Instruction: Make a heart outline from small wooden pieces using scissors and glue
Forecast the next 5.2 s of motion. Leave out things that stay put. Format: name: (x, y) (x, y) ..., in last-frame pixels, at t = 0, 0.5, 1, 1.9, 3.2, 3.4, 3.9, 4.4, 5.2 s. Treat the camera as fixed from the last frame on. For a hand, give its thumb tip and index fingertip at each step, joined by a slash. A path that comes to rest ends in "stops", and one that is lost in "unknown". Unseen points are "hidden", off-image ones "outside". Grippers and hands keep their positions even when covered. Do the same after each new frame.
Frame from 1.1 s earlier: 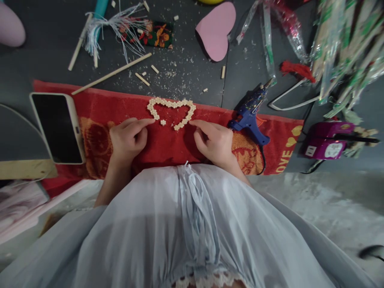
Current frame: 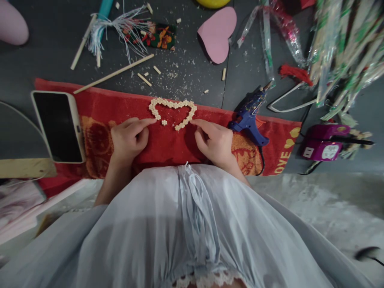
left hand: (144, 127)/(156, 122) (144, 126)/(156, 121) (144, 126)/(156, 121) (145, 126)/(156, 123) (144, 125)/(154, 114) (149, 122)/(146, 101) (155, 122)/(153, 102) (157, 120)/(152, 101) (155, 121)/(150, 100)
right hand: (200, 130)/(189, 123) (199, 130)/(189, 123) (200, 130)/(189, 124) (197, 131)/(189, 125) (166, 122)/(170, 122) stops

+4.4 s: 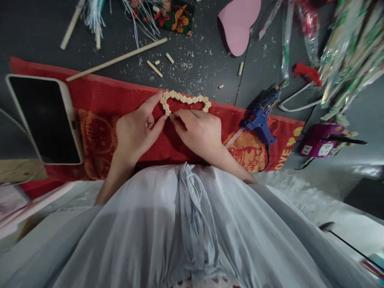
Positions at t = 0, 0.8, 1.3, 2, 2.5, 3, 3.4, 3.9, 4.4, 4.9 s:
small wooden flower-shaped cluster: (172, 117) (172, 117) (172, 116) (172, 116) (175, 122) (184, 143) (192, 166) (186, 174) (204, 164) (206, 158)
blue hot glue gun: (260, 115) (260, 115) (260, 115) (260, 115) (260, 115) (260, 115) (260, 115) (260, 115) (255, 109) (255, 107)
left hand: (166, 116)/(160, 94) (164, 117)/(158, 93) (166, 117)/(159, 94) (165, 118)/(159, 94) (158, 124)/(159, 112) (187, 150)/(180, 144) (196, 175)/(190, 166) (192, 176)/(189, 170) (203, 165)/(199, 158) (202, 161)/(200, 154)
right hand: (176, 117)/(177, 120) (175, 120)/(177, 119) (175, 117)/(177, 119) (176, 118)/(177, 119) (177, 124)/(175, 120) (183, 147)/(183, 136) (187, 169)/(185, 152) (223, 168)/(208, 153) (255, 136)/(268, 124) (253, 125)/(262, 117)

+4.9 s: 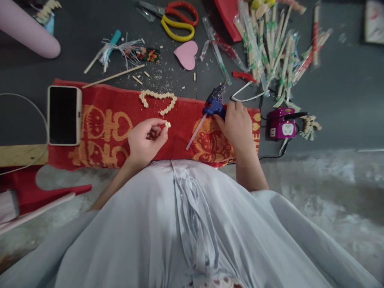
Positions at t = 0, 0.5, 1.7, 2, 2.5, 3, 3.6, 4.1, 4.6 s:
small wooden flower-shaped cluster: (167, 125) (144, 107) (160, 123) stops
blue hot glue gun: (216, 103) hidden (205, 130) (205, 131) (205, 131) (207, 132) (206, 131) (207, 131) (208, 125)
left hand: (166, 130)/(165, 125) (142, 103)/(148, 113) (157, 129)/(158, 123) stops

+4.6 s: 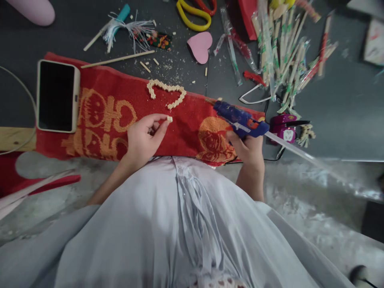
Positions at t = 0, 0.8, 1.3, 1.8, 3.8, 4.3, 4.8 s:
small wooden flower-shaped cluster: (170, 119) (159, 110) (158, 107) (157, 105) stops
blue hot glue gun: (218, 124) (220, 117) (229, 111) stops
left hand: (166, 123)/(167, 118) (156, 112)/(158, 111) unknown

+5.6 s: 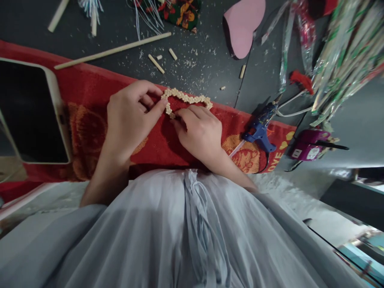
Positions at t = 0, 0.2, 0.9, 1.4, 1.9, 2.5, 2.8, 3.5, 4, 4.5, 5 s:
small wooden flower-shaped cluster: (172, 116) (172, 117) (172, 117) (171, 117) (171, 117) (176, 121) (176, 123) stops
left hand: (166, 102)/(163, 96) (167, 103)/(163, 99) (164, 104)/(161, 100) (169, 112)/(159, 110) (167, 113)/(161, 97) (174, 117)/(165, 104) (175, 121)/(165, 107) (181, 121)/(168, 111) stops
right hand: (177, 117)/(176, 119) (176, 117)/(175, 120) (177, 118)/(176, 119) (176, 117)/(176, 121) (174, 116)/(176, 121) (179, 122)/(180, 124) (180, 124)/(180, 127) stops

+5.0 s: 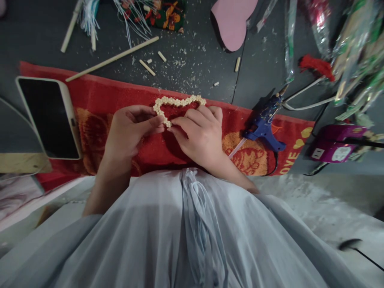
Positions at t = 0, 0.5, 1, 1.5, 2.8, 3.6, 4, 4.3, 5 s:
left hand: (166, 120)/(157, 113) (157, 121)/(151, 111) (163, 128)/(151, 105) (167, 126)/(149, 104) stops
right hand: (169, 124)/(173, 128) (198, 119)/(196, 121) (206, 130)/(200, 127) (193, 139)/(187, 134) (194, 139)/(187, 134) (201, 131)/(194, 123) stops

